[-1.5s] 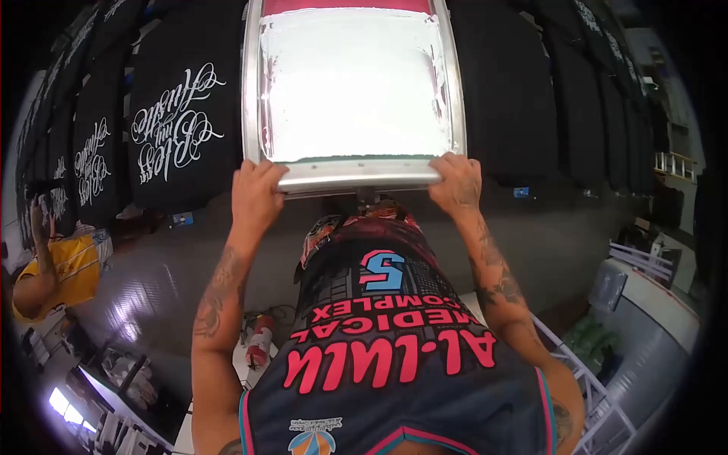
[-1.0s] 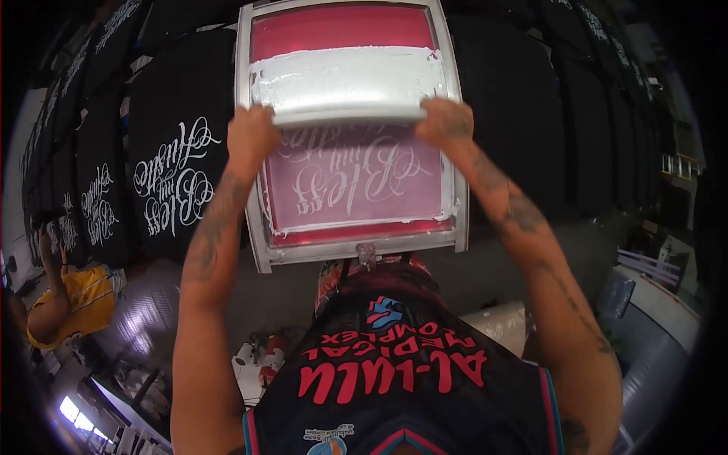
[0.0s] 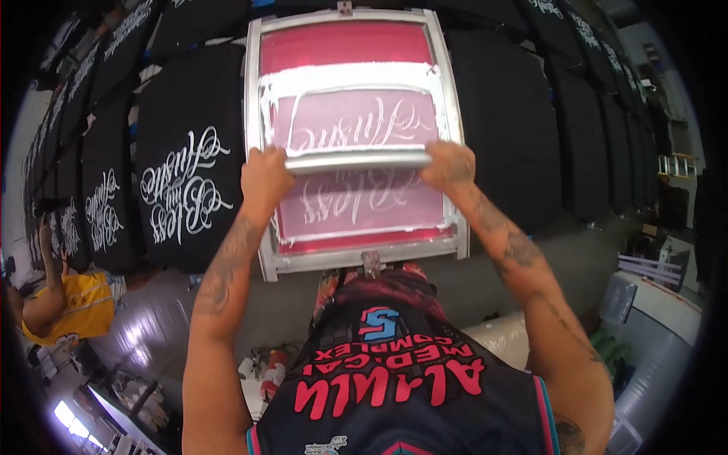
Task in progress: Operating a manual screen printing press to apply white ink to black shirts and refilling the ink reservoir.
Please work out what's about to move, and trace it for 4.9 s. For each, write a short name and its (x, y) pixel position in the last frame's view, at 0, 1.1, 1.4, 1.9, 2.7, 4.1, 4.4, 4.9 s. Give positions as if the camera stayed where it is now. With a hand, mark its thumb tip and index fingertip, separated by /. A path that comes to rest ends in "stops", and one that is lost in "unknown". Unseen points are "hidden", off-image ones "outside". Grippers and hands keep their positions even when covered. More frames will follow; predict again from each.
aluminum squeegee with green blade: (357, 160) (341, 51) (335, 61) (364, 239) (455, 145) (553, 150) (555, 150) (495, 133)
aluminum-framed pink printing screen: (355, 134) (347, 133) (348, 142) (347, 139) (369, 142) (501, 144) (497, 149) (497, 137)
left hand: (283, 171)/(281, 162) (370, 271)/(368, 281) (376, 270)/(375, 277) (378, 266)/(375, 266) (254, 226)/(261, 230) (416, 192)/(405, 202) (416, 195)/(410, 202) (455, 148)/(456, 120)
right hand: (430, 163)/(431, 157) (378, 53)/(365, 42) (369, 63)/(360, 50) (399, 237)/(388, 229) (468, 158)/(460, 148) (559, 155)/(547, 152) (560, 149)/(551, 141) (514, 139)/(509, 129)

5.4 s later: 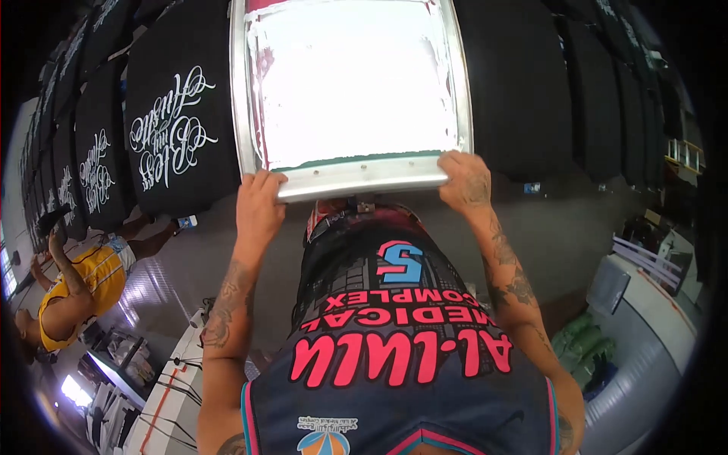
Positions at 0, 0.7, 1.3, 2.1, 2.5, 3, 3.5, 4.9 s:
aluminum squeegee with green blade: (362, 176) (351, 65) (362, 153) (362, 169) (357, 103) outside (347, 5) (391, 88)
left hand: (276, 201)/(283, 181) (267, 81)/(261, 70) (276, 168)/(278, 155) (272, 186)/(276, 178) (269, 120)/(269, 110) outside (340, 183)/(334, 187) (298, 185)/(300, 186)
right hand: (447, 174)/(443, 164) (435, 70)/(436, 59) (444, 151)/(444, 140) (445, 165)/(445, 159) (442, 109)/(441, 103) outside (374, 9)/outside (436, 126)/(443, 109)

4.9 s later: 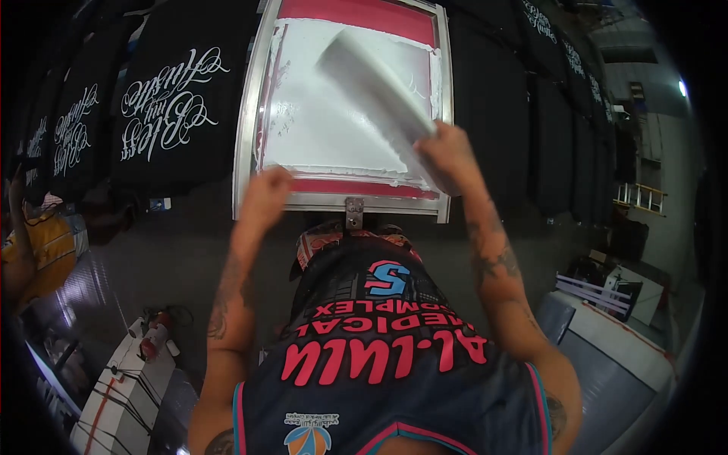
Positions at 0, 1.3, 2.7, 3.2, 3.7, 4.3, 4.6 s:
aluminum squeegee with green blade: (387, 108) (529, 142) (490, 128) (495, 198) (493, 115) (495, 197) (496, 175)
aluminum-framed pink printing screen: (348, 97) (478, 123) stops
left hand: (291, 179)/(289, 181) (405, 151)/(388, 167) (454, 125)/(460, 108) (452, 205)/(464, 190) (448, 99)/(448, 93) (452, 194)/(458, 187) (452, 171)/(456, 164)
right hand: (420, 144)/(427, 132) (534, 151)/(526, 144) (502, 142)/(499, 131) (524, 206)/(523, 200) (524, 133)/(523, 129) (524, 202)/(523, 198) (525, 186)/(527, 182)

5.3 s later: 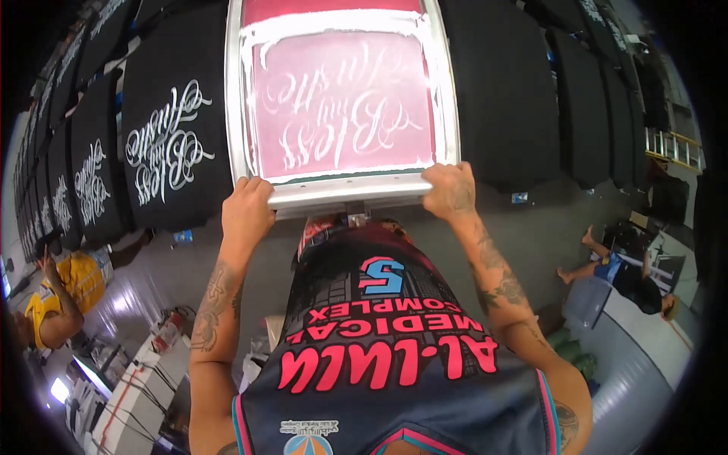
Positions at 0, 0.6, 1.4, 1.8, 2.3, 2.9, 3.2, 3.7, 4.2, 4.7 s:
aluminum squeegee with green blade: (351, 189) (346, 97) (352, 177) (346, 84) outside (343, 9) (324, 1) (354, 97) (368, 121) (468, 93)
aluminum-framed pink printing screen: (342, 85) (342, 85) (342, 85) (342, 85) (342, 85) (346, 88) (336, 98) (345, 101) (335, 102) (356, 89)
left hand: (266, 199)/(268, 189) (265, 111)/(264, 102) (267, 201)/(269, 191) (264, 97)/(265, 90) (266, 12)/(265, 0) (365, 224)/(364, 241) (362, 224)/(367, 239) (374, 222)/(372, 239) (339, 211)/(328, 217) (246, 177)/(256, 183)
right hand: (432, 181)/(430, 173) (426, 98)/(424, 90) (434, 181)/(434, 175) (429, 88)/(428, 83) (423, 5)/outside (382, 12)/outside (359, 6)/outside (386, 95)/(373, 82) (421, 152)/(421, 138) (474, 109)/(464, 105)

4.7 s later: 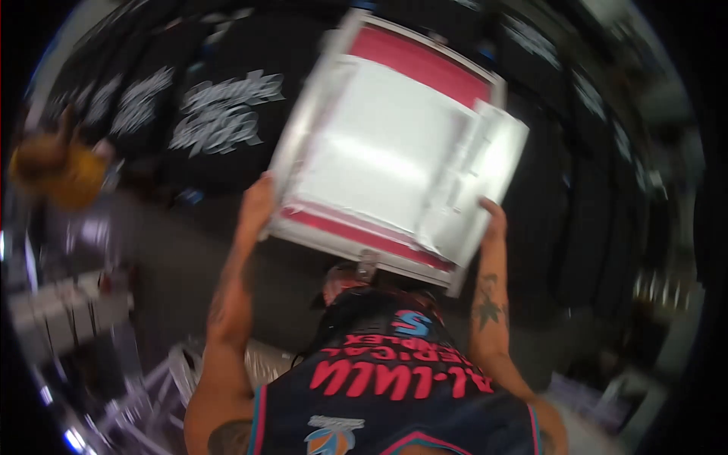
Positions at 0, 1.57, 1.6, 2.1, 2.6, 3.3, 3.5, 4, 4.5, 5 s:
aluminum squeegee with green blade: (480, 184) (550, 226) (553, 225) (508, 161) (501, 271) (519, 152) (512, 185) (496, 275) (523, 149) (496, 263)
aluminum-framed pink printing screen: (389, 148) (493, 206) (495, 203) (503, 197) stops
left hand: (268, 179)/(272, 190) (401, 212)/(391, 230) (402, 211)/(392, 227) (455, 183)/(459, 156) (451, 263)/(466, 251) (476, 131)/(473, 125) (469, 167)/(469, 155) (445, 263)/(455, 254) (481, 130)/(477, 123) (444, 249)/(451, 243)
right hand: (480, 199)/(473, 195) (551, 225)/(543, 220) (555, 224)/(547, 219) (530, 177)/(527, 165) (536, 284)/(537, 277) (549, 182)/(550, 175) (545, 211)/(546, 202) (530, 287)/(532, 280) (547, 182)/(548, 174) (531, 277)/(531, 272)

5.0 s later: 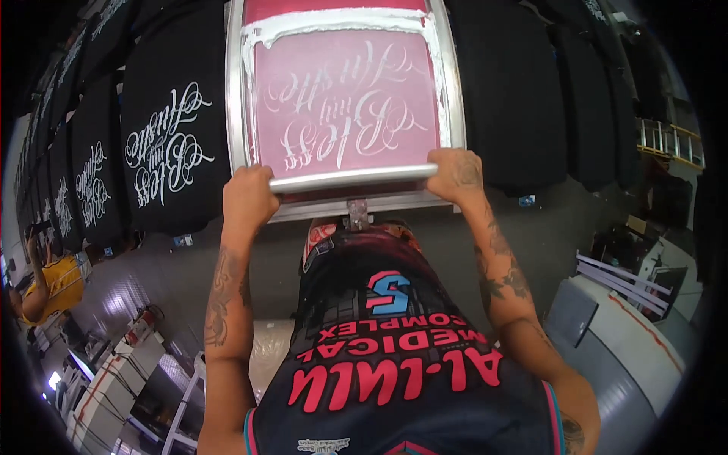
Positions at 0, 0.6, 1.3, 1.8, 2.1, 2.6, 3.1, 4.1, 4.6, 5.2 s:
aluminum squeegee with green blade: (353, 180) (346, 19) (340, 3) outside (339, 17) (354, 202) (446, 85) (567, 111) stops
aluminum-framed pink printing screen: (345, 89) (345, 89) (345, 89) (341, 82) (343, 93) (345, 91) (340, 95) (502, 99) (498, 92) (489, 112)
left hand: (265, 195)/(269, 185) (265, 32)/(263, 26) (290, 54)/(285, 35) (358, 224)/(358, 236) (364, 227)/(367, 239) (371, 224)/(369, 233) (238, 174)/(229, 176) (419, 156)/(410, 166) (408, 142)/(397, 157) (418, 154)/(408, 163)
right hand: (436, 179)/(434, 170) (421, 25)/(424, 18) (381, 16)/(376, 2) outside (368, 21)/(357, 7) (395, 204)/(380, 192) (455, 106)/(459, 99) (576, 123)/(564, 113) (571, 115)/(558, 109) (573, 122)/(564, 115)

